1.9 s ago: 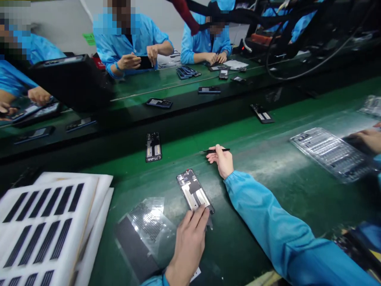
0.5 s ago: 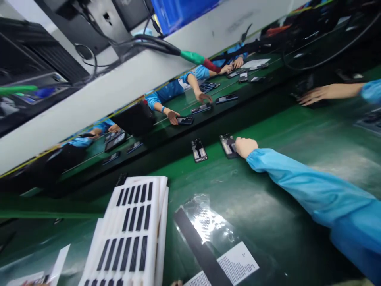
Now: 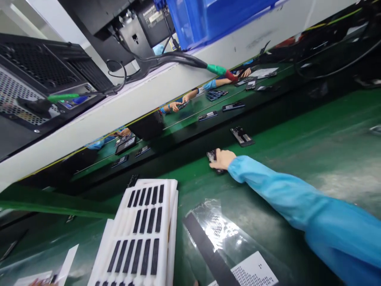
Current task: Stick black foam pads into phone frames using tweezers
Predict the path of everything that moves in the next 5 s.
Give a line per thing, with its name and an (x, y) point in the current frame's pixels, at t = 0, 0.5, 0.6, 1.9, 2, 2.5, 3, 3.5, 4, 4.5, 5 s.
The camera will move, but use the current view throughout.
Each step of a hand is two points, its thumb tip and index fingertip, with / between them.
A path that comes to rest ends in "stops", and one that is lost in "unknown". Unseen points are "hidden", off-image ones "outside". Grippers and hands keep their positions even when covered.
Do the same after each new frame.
black phone frame: (215, 160) (232, 195) (239, 209) (251, 209) stops
black tweezers: hidden hidden hidden (204, 239) (206, 243) (211, 259) (211, 259) (210, 263) outside (233, 227) (235, 227)
small black plastic part: hidden (192, 262) (189, 266) (176, 268) (177, 275) outside outside outside outside outside (198, 285)

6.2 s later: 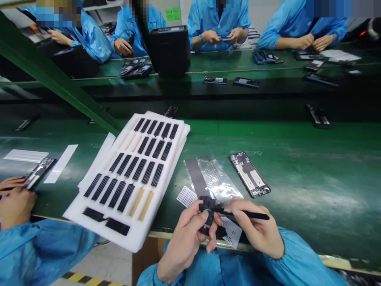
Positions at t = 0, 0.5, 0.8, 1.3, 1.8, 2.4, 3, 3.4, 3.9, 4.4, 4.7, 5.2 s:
black tweezers: (243, 214) (196, 188) (196, 191) (204, 189) (205, 188) (202, 187) (226, 164) (258, 147) (256, 149) (251, 151) (252, 157) (270, 138)
small black plastic part: (207, 213) (175, 209) (181, 207) (189, 204) (191, 203) (192, 203) (179, 204) (188, 192) (240, 188) (238, 185) (237, 186) (265, 196)
left hand: (209, 211)/(216, 210) (172, 221)/(180, 203) (173, 222)/(182, 200) (178, 216)/(185, 197) (180, 215)/(188, 195) (181, 216)/(188, 196) (178, 210)/(180, 196) (192, 193)/(196, 195) (230, 194)/(242, 179) (231, 197)/(243, 180) (230, 198)/(243, 181) (251, 198)/(266, 185)
right hand: (235, 212)/(227, 214) (192, 185)/(191, 189) (193, 189)/(191, 193) (199, 188)/(196, 190) (200, 188)/(197, 191) (197, 187)/(194, 190) (220, 164)/(214, 160) (255, 143)/(248, 144) (252, 145)/(243, 149) (247, 148)/(244, 160) (247, 153)/(240, 155) (275, 131)/(261, 136)

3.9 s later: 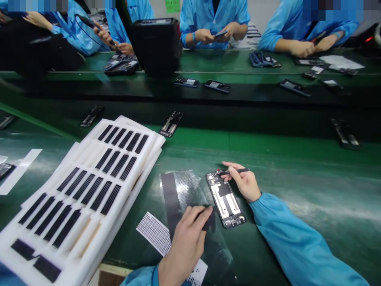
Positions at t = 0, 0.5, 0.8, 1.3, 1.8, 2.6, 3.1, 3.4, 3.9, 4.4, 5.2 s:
black phone frame: (225, 199) (225, 199) (225, 199) (225, 199) (225, 199) (225, 199) (225, 199) (230, 199) (254, 148) (241, 147) (241, 147)
black phone frame: (171, 123) (171, 123) (171, 123) (171, 123) (171, 123) (171, 123) (171, 123) (171, 123) (171, 123) (204, 132) (221, 189)
black tweezers: (235, 172) (228, 173) (228, 181) (251, 158) (252, 158) (253, 156) (259, 169) (241, 185) hidden hidden (177, 167)
small black plastic part: (209, 220) (209, 214) (208, 214) (239, 227) (241, 230) (239, 220) (194, 231) (169, 237) (118, 249) (119, 254) hidden
left hand: (197, 226)/(213, 208) (199, 228)/(215, 208) (198, 230)/(215, 209) (224, 229)/(242, 214) (223, 231)/(243, 217) (218, 220)/(241, 209) (230, 215)/(247, 203) (198, 204)/(207, 180) (125, 244)/(122, 228) (118, 249)/(120, 235) (150, 206)/(161, 186)
right hand: (229, 167)/(222, 168) (224, 170)/(221, 182) (222, 177)/(216, 177) (256, 152)/(243, 154) (256, 153)/(243, 154) (257, 148)/(248, 152) (255, 156)/(244, 157) (229, 187)/(237, 190) (259, 142)/(263, 147) (189, 131)/(204, 126) (173, 158)/(179, 164)

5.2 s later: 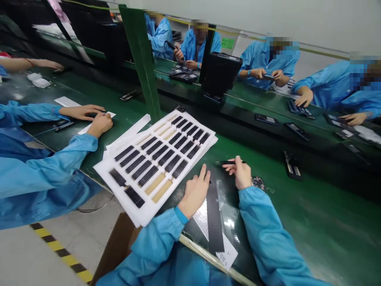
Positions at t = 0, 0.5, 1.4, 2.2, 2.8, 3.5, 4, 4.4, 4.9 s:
black tweezers: (231, 162) (222, 161) (248, 199) (274, 183) (238, 169) (238, 168) (235, 170) (235, 170) (246, 198)
small black plastic part: hidden hidden (213, 195) (199, 189) (205, 171) (208, 167) (212, 174) hidden hidden
left hand: (200, 185)/(209, 173) (201, 178)/(207, 171) (219, 195)/(225, 191) (198, 180)/(203, 177) (210, 181)/(218, 172) (209, 169)/(212, 165) (208, 177)/(215, 169) (209, 179)/(216, 172) (202, 195)/(217, 186)
right hand: (236, 154)/(229, 162) (225, 157)/(220, 162) (248, 194)/(238, 192) (277, 180)/(262, 179) (238, 163)/(232, 168) (243, 163)/(233, 167) (235, 165)/(230, 170) (236, 165)/(229, 169) (247, 191)/(239, 194)

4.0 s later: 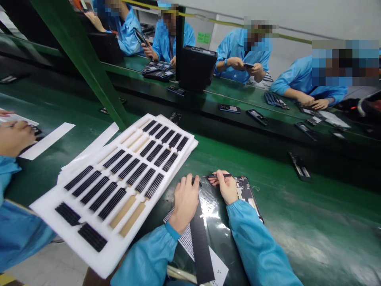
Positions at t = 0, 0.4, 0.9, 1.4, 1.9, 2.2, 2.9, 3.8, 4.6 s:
black tweezers: (218, 176) (219, 175) (232, 206) (233, 213) (241, 237) (241, 241) (239, 256) (196, 213) (194, 219)
small black plastic part: (195, 183) hidden hidden hidden (206, 232) (207, 241) (202, 253) (175, 230) (175, 228)
left hand: (191, 187)/(199, 177) (192, 189)/(199, 179) (185, 211)/(201, 196) (192, 222)/(206, 212) (211, 232)/(214, 235) (211, 242)/(217, 251) (202, 252)/(214, 261) (158, 245)/(174, 220) (160, 239)/(177, 216)
right hand: (218, 170)/(214, 175) (218, 170)/(213, 174) (232, 198)/(225, 201) (229, 207)/(222, 211) (240, 233)/(229, 226) (238, 235)/(226, 233) (235, 249)/(223, 247) (194, 210)/(190, 213) (190, 218)/(184, 218)

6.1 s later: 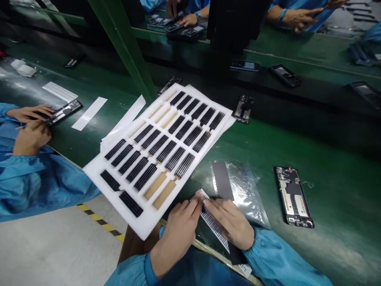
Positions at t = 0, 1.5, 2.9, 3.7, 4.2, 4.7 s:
black phone frame: (293, 196) (293, 196) (293, 196) (294, 191) (319, 197) outside
black tweezers: (219, 210) (230, 199) (313, 171) (373, 174) (360, 199) hidden
small black plastic part: hidden (202, 209) (217, 192) (303, 227) (303, 216) hidden
clear film with black foam pads: (237, 207) (237, 207) (238, 198) (248, 199) stops
white sheet of small stickers: (223, 233) (223, 233) (223, 217) (226, 223) stops
left hand: (185, 218)/(203, 198) (183, 221)/(201, 201) (209, 202)/(218, 180) (284, 221)/(306, 215) (287, 206)/(305, 191) (213, 195)/(214, 186)
right hand: (217, 219)/(207, 204) (223, 200)/(213, 194) (314, 165)/(294, 168) outside/(355, 168) (340, 176)/(331, 180) (338, 143)/(349, 150)

